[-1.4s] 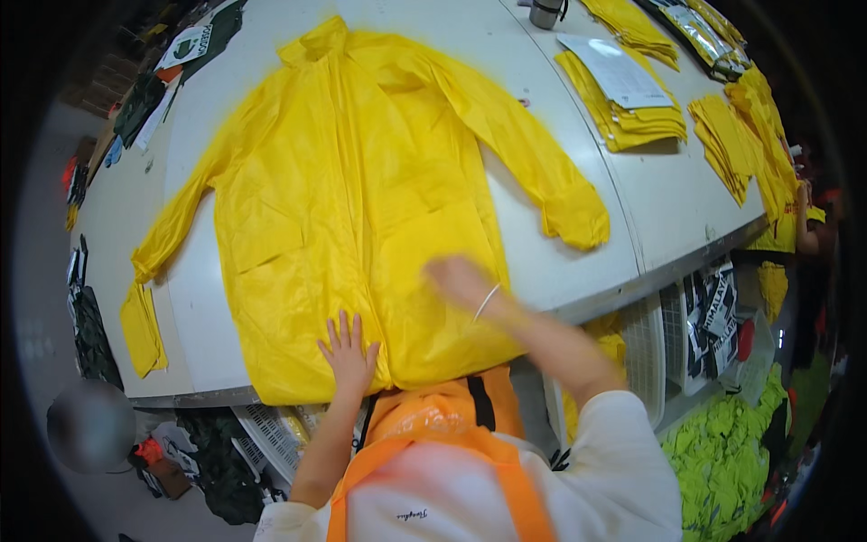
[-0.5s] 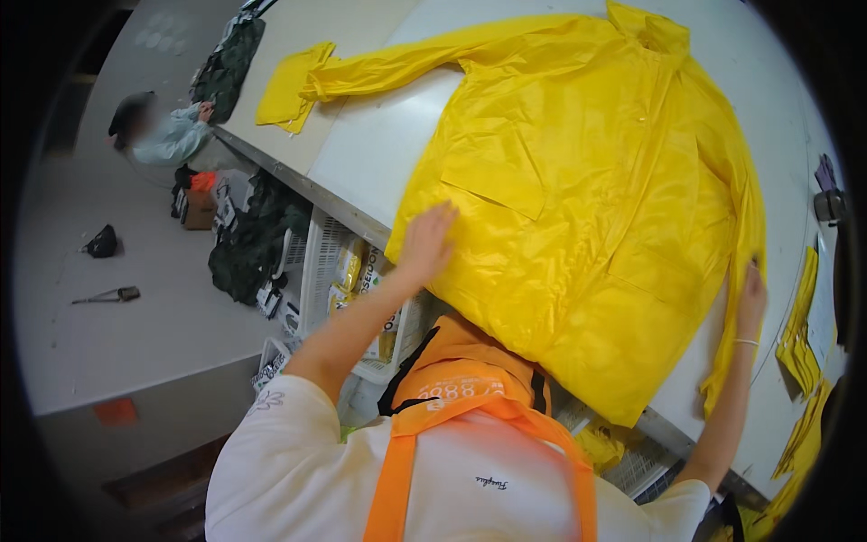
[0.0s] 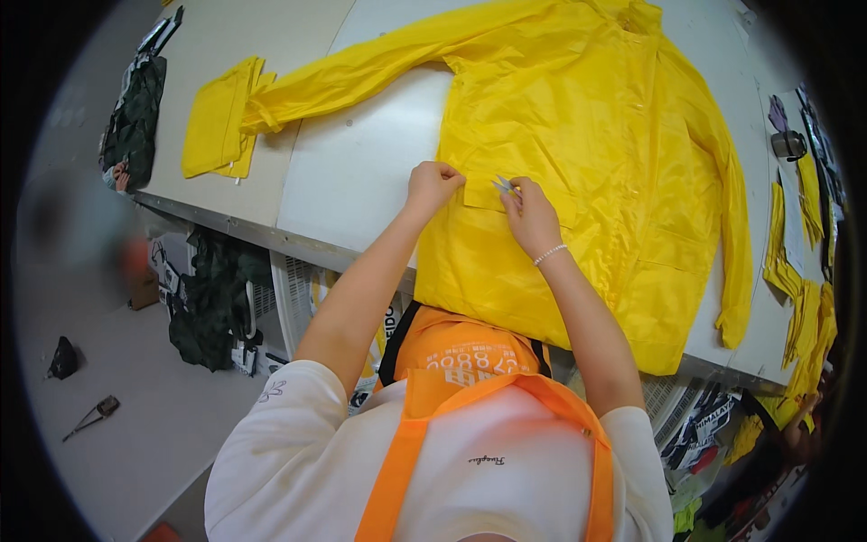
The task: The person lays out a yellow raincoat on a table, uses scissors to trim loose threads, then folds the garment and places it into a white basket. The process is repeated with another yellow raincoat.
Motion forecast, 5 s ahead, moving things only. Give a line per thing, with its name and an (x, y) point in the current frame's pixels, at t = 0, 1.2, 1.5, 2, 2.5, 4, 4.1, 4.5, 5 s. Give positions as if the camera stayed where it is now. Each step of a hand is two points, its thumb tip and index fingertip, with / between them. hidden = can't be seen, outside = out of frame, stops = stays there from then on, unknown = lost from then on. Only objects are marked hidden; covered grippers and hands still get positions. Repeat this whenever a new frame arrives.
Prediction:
yellow raincoat: (589, 196) (567, 187) (572, 183) (549, 173) (539, 207) (565, 233) (566, 235) (572, 233) (574, 228)
small thread snips: (507, 187) (552, 170) (553, 152) (536, 203) (489, 210) (501, 241) (502, 240) (467, 230) (484, 209)
left hand: (461, 180)/(453, 179) (301, 202)/(300, 202) (259, 122)/(241, 125) (329, 171)/(301, 172) (400, 222)/(384, 188) (422, 200)/(434, 209) (425, 201)/(436, 210) (437, 198)/(447, 210) (456, 216)/(459, 210)
right hand: (504, 195)/(513, 187) (548, 181)/(560, 173) (550, 166)/(567, 169) (502, 210)/(503, 197) (462, 212)/(461, 204) (470, 235)/(477, 216) (471, 234)/(475, 216) (474, 228)/(466, 219) (472, 211)/(474, 195)

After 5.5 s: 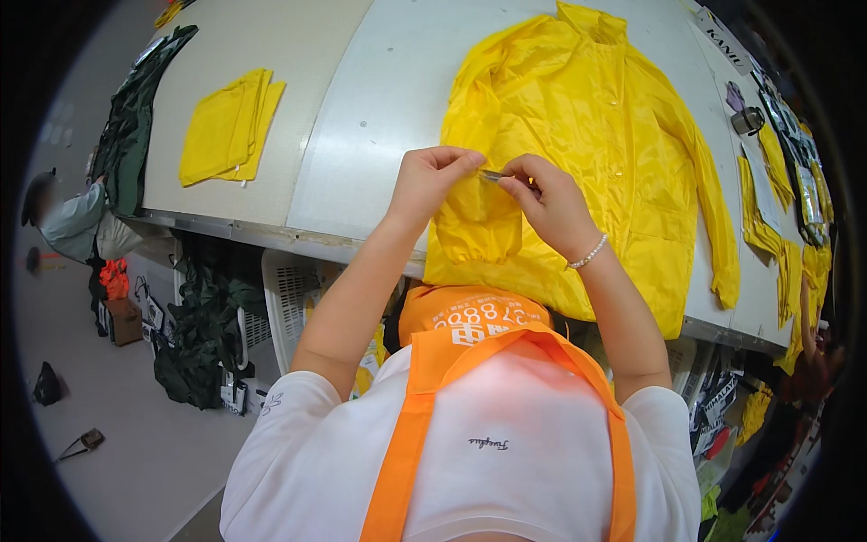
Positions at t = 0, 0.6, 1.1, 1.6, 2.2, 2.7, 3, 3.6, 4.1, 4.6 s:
yellow raincoat: (589, 187) (590, 182) (606, 172) (608, 170) (587, 173) (581, 174) (581, 173) (582, 176) stops
small thread snips: (501, 179) (498, 182) (501, 175) (570, 292) (533, 200) (535, 210) (533, 213) (521, 191) (512, 207) (506, 204)
left hand: (477, 159)/(477, 161) (480, 165)/(480, 168) (476, 170)/(476, 171) (452, 170)/(451, 153) (459, 169)/(439, 132) (452, 199)/(445, 178) (461, 202)/(464, 187) (463, 209)/(461, 196) stops
right hand: (503, 184)/(511, 179) (505, 184)/(511, 180) (481, 182)/(482, 180) (570, 295)/(571, 295) (505, 201)/(515, 187) (510, 209)/(513, 197) (506, 209)/(500, 185) (498, 188)/(499, 186) (507, 221)/(521, 205) (500, 218)/(512, 204)

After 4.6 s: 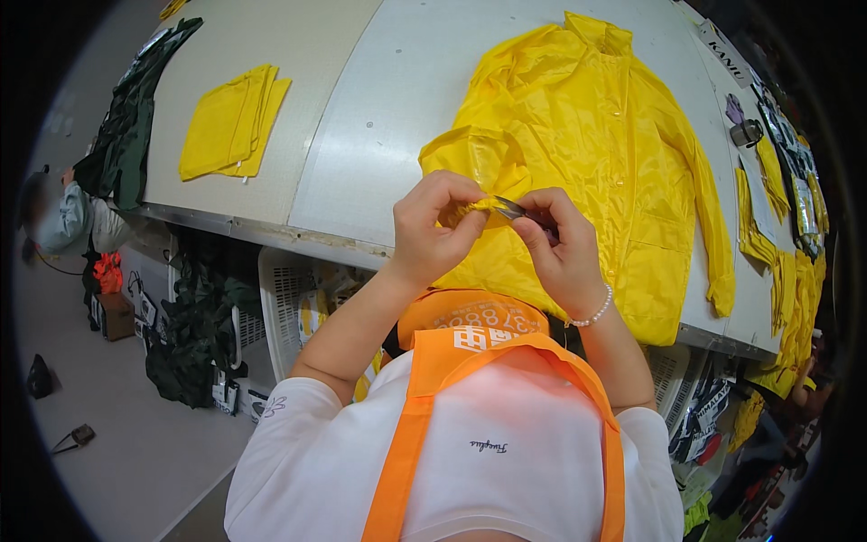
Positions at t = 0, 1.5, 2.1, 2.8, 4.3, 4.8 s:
yellow raincoat: (592, 190) (593, 190) (596, 192) (592, 194) (591, 200) (612, 211)
small thread snips: (519, 210) (542, 173) (480, 214) (620, 238) (576, 252) (641, 300)
left hand: (474, 208)/(473, 197) (485, 212)/(424, 131) (422, 137)/(406, 145) (450, 167)/(443, 156) (327, 210)/(325, 188) (611, 284)/(615, 250)
right hand: (512, 224)/(524, 211) (517, 200)/(521, 162) (483, 209)/(495, 202) (603, 226)/(613, 218) (562, 257)/(571, 242) (648, 301)/(649, 281)

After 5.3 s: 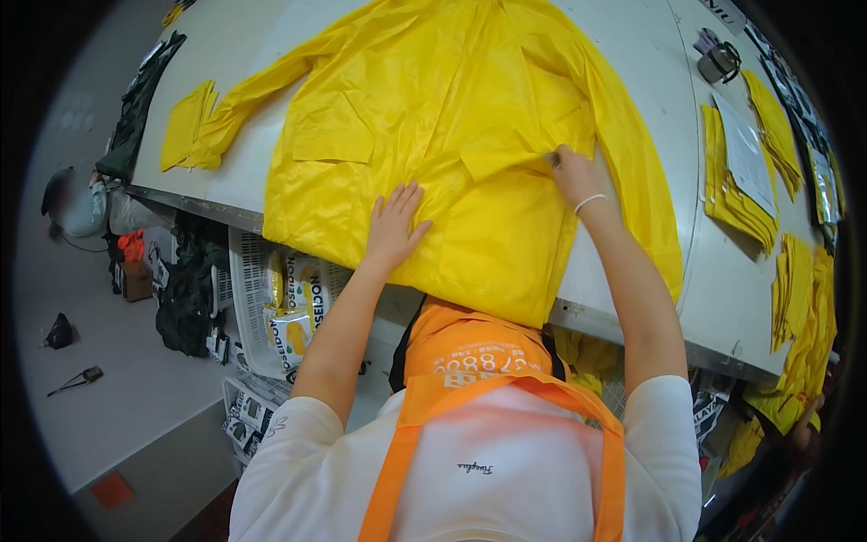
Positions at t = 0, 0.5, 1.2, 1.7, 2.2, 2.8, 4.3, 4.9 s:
yellow raincoat: (433, 156) (445, 159) (482, 150) (482, 164) (473, 160) (482, 164) stops
small thread snips: (555, 160) (573, 148) (687, 306) (655, 297) (667, 266) (644, 290) (645, 281) (669, 249)
left hand: (430, 222)/(420, 191) (467, 145)/(457, 145) (490, 206)/(494, 198) (591, 217)/(600, 217) (588, 243)/(592, 225) (607, 239)/(596, 253) (618, 269)/(614, 261) (620, 282)/(621, 204)
right hand: (557, 167)/(560, 161) (557, 151)/(564, 156) (674, 291)/(675, 293) (627, 280)/(643, 267) (647, 259)/(638, 261) (625, 273)/(638, 257) (636, 280)/(646, 268) (659, 235)/(665, 246)

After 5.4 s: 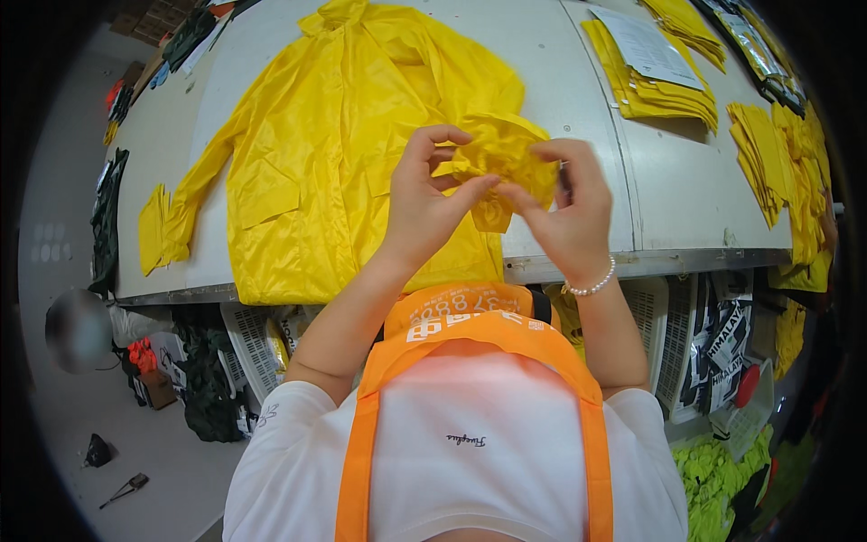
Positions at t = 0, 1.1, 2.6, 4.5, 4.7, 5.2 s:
yellow raincoat: (344, 165) (346, 165) (354, 151) (350, 176) (348, 173) (335, 150)
small thread snips: (564, 183) (596, 192) (607, 215) (433, 154) (415, 174) (407, 194)
left hand: (486, 182)/(467, 141) (505, 208)/(498, 143) (477, 164)/(461, 176) (339, 160)/(324, 130) (354, 186)/(344, 151) (337, 216)/(322, 180)
right hand: (510, 180)/(535, 155) (553, 192)/(567, 157) (566, 213)/(587, 211) (438, 145)/(424, 121) (424, 173)/(409, 147) (392, 199)/(397, 191)

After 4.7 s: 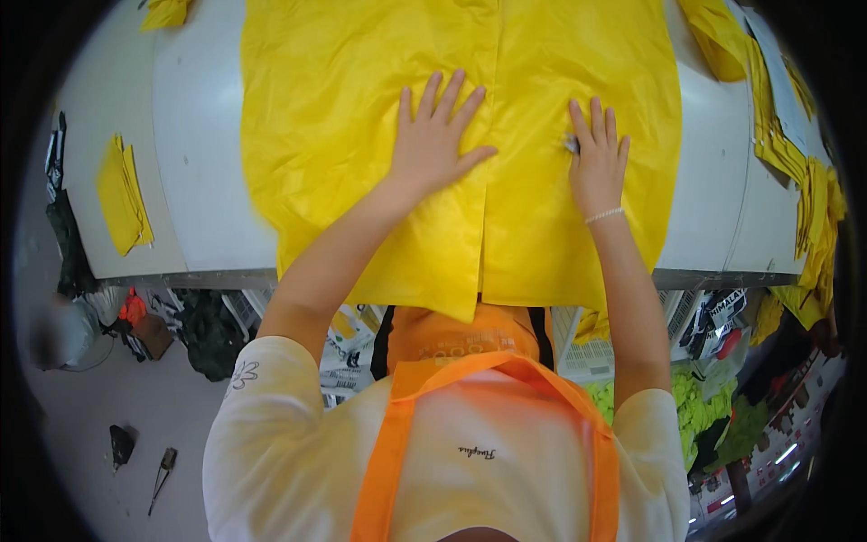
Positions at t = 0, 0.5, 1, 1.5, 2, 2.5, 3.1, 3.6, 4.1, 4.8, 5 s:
yellow raincoat: (474, 115) (474, 86) (476, 150) (473, 145) (457, 145) (470, 145) (480, 156) (477, 152) (473, 156) (491, 94) (488, 74)
small thread snips: (573, 144) (576, 182) (512, 272) (496, 279) (513, 278) (502, 268) (534, 278) (527, 276) (522, 279) (586, 207) (546, 262)
left hand: (492, 144)/(481, 85) (468, 189)/(448, 132) (457, 278)/(460, 264) (460, 281)/(459, 285) (454, 264)/(449, 256) (471, 265)/(473, 249) (480, 267)/(478, 256) (477, 252)/(477, 251) (487, 266)/(484, 259) (473, 221)/(465, 207) (453, 271)/(444, 258)
right hand: (583, 145)/(574, 106) (555, 181)/(558, 169) (499, 283)/(512, 261) (489, 288)/(495, 277) (498, 284)/(507, 267) (492, 270)/(503, 258) (501, 263)/(513, 262) (509, 280)/(528, 264) (512, 283)/(530, 274) (578, 212)/(605, 196) (558, 267)/(560, 262)

